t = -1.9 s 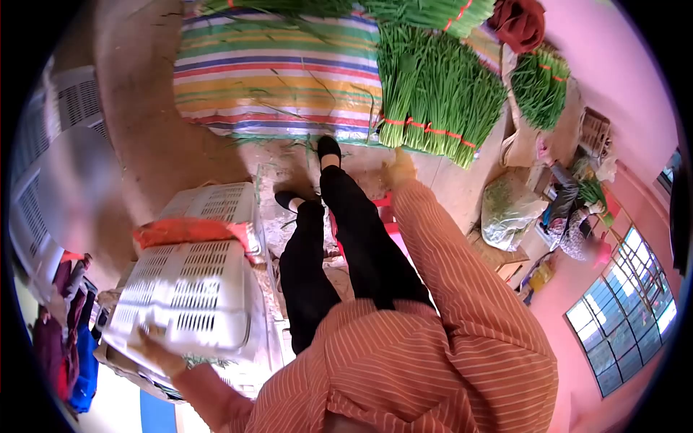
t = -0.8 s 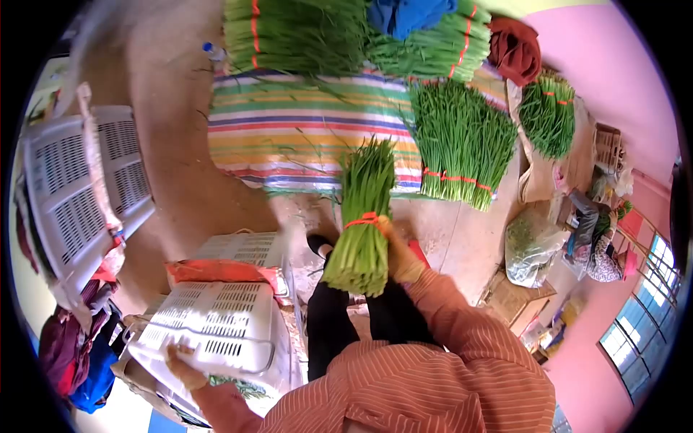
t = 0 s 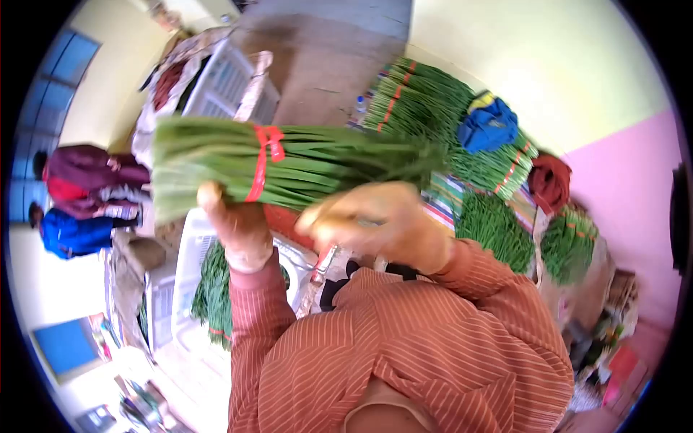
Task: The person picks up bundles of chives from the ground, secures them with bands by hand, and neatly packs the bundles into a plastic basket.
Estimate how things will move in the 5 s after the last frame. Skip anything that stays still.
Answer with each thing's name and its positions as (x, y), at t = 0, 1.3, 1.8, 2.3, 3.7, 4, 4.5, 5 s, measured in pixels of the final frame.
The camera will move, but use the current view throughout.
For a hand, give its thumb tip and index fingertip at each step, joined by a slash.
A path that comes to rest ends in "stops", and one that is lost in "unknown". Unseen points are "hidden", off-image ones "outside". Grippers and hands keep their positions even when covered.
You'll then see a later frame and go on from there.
chive bundle with red band: (292, 162) (205, 243) (144, 221) (176, 237) (193, 320) (217, 343) (191, 339) (199, 307)
left hand: (204, 189)/(214, 147) (197, 268)/(157, 228) (162, 223)/(95, 238) (187, 230)/(136, 213) (187, 333)/(173, 294) (209, 334)/(196, 312) (197, 331)/(194, 319) (222, 305)/(214, 304)
right hand: (318, 238)/(309, 209) (182, 242)/(167, 239) (150, 219)/(159, 213) (162, 215)/(186, 229) (237, 311)/(171, 290) (250, 334)/(186, 318) (206, 333)/(173, 324) (207, 299)/(193, 303)

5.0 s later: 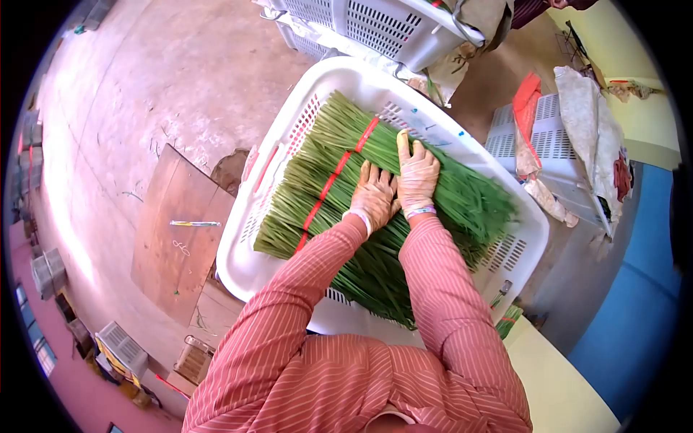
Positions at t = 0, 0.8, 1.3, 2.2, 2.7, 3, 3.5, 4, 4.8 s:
chive bundle with red band: (417, 168) (420, 169) (441, 179) (426, 161) stops
chive bundle with red band: hidden hidden hidden (462, 405) (374, 367) (365, 361) (399, 373) (482, 393) outside
left hand: (401, 200)/(398, 172) (400, 202)/(395, 173) (429, 182)/(437, 151) (469, 324)/(481, 312) (490, 319)/(476, 302) (486, 322)/(473, 307) (489, 314)/(473, 298) (491, 318)/(497, 304) (511, 422)/(502, 428)
right hand: (409, 159)/(407, 128) (390, 167)/(396, 135) (432, 200)/(454, 169) (484, 363)/(488, 353) (366, 362)/(362, 372) (358, 353)/(356, 369) (390, 375)/(384, 369) (456, 400)/(455, 387) (485, 425)/(511, 428)

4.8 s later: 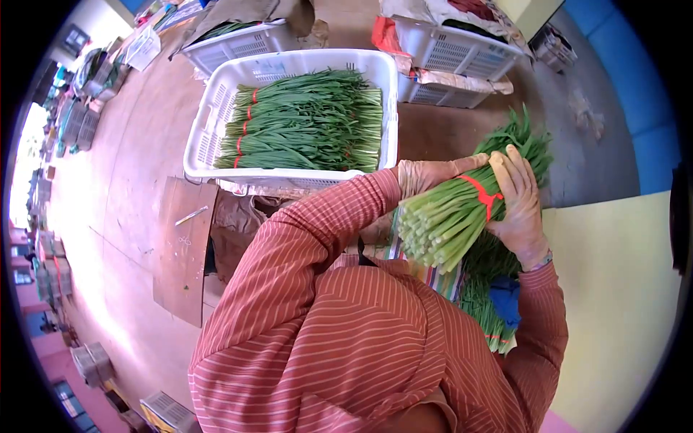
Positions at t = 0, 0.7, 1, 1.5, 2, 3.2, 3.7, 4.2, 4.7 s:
chive bundle with red band: (482, 189) (477, 133) (466, 193) (472, 183) (510, 98) (296, 123) (318, 155) (304, 146) (305, 163)
left hand: (482, 154)/(494, 184) (487, 154)/(478, 100) (482, 196)/(491, 159) (505, 194)/(507, 137) (523, 131)/(497, 49) (313, 141)/(319, 106) (336, 181)/(347, 148) (309, 167)/(309, 154) (289, 167)/(289, 160)
right hand: (482, 216)/(492, 160) (457, 152)/(502, 110) (502, 168)/(498, 142) (540, 160)/(537, 158) (551, 142)/(522, 136) (456, 262)/(451, 274) (407, 286)/(402, 300) (361, 161)/(364, 139) (351, 177)/(360, 164)

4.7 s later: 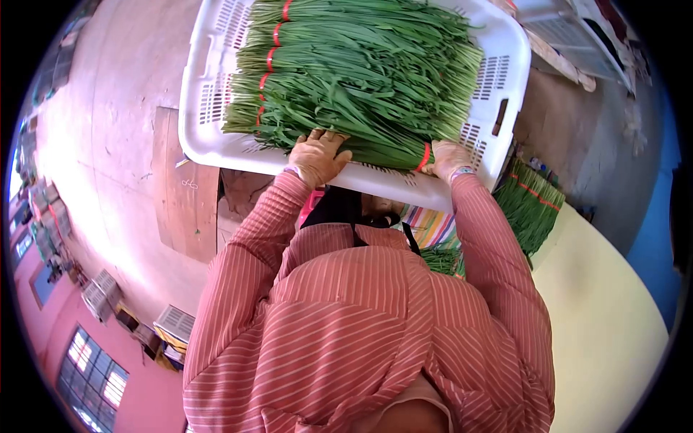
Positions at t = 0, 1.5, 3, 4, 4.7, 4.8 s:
chive bundle with red band: hidden (439, 280) (494, 306) (546, 323) (549, 327) (554, 321)
left hand: (349, 154)/(345, 132) (451, 153)/(453, 139) (474, 268)/(510, 261) (542, 353)/(569, 325) (541, 374)/(580, 343) (546, 378)/(588, 346)
right hand: (421, 167)/(434, 149) (397, 275)/(397, 275) (477, 306)/(477, 288) (513, 343)/(556, 351) (555, 374)/(559, 373) (566, 363)/(569, 364)

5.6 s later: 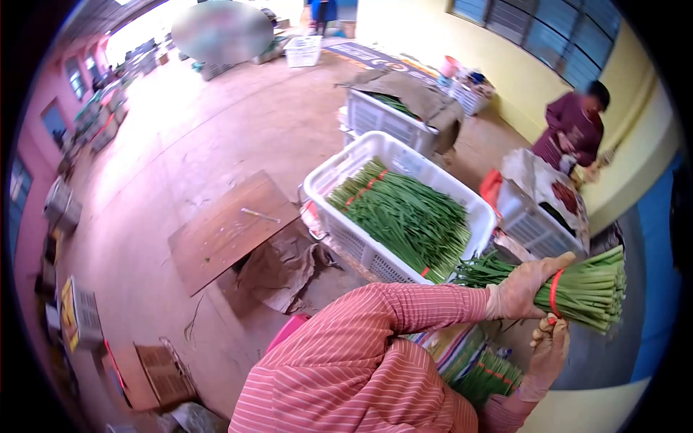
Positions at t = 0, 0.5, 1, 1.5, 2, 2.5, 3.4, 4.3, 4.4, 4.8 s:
chive bundle with red band: (541, 288) (501, 264) (514, 271) (480, 280) (468, 280) (469, 304) (456, 261) (475, 240) (475, 240) (455, 244)
left hand: (550, 313)/(568, 252) (516, 289)/(527, 228) (504, 304)/(520, 240) (501, 288)/(497, 239) (488, 278)/(487, 241) (484, 308)/(503, 281) (469, 230)/(486, 243) (466, 267)/(469, 243) (465, 266)/(467, 246) (445, 247)/(458, 257)
right hand: (565, 321)/(552, 318) (534, 291)/(525, 292) (524, 287)/(504, 301) (512, 286)/(485, 303) (511, 292)/(492, 307) (516, 311)/(518, 266) (451, 310)/(434, 290) (450, 288)/(465, 271) (451, 288)/(466, 271) (463, 265)/(468, 251)

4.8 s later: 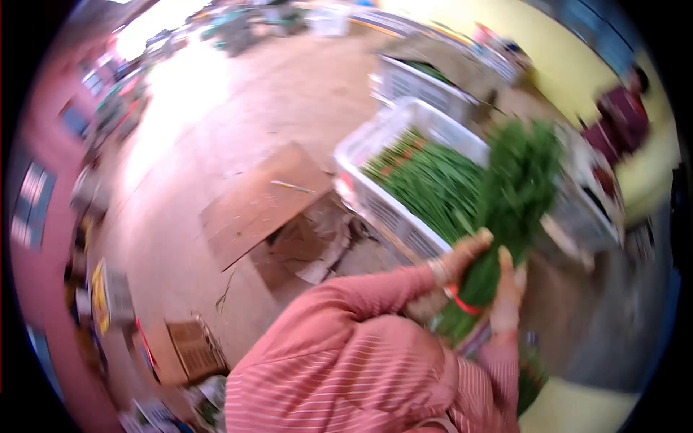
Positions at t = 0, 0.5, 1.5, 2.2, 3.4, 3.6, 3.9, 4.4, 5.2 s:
chive bundle with red band: (498, 227) (499, 250) (491, 261) (500, 206) (523, 210) (522, 205) (525, 196) (521, 201) (521, 205)
left hand: (488, 231)/(500, 241) (493, 256)/(495, 254) (481, 258)/(489, 262) (486, 222)/(492, 228) (513, 222)/(518, 227) stops
right hand: (506, 251)/(511, 236) (504, 249)/(525, 238) (503, 264)/(544, 244) (518, 179)/(524, 172) (579, 229)/(581, 221) (566, 177)/(566, 163) (533, 171)/(534, 157) (586, 160)/(584, 144) (545, 170)/(539, 148)

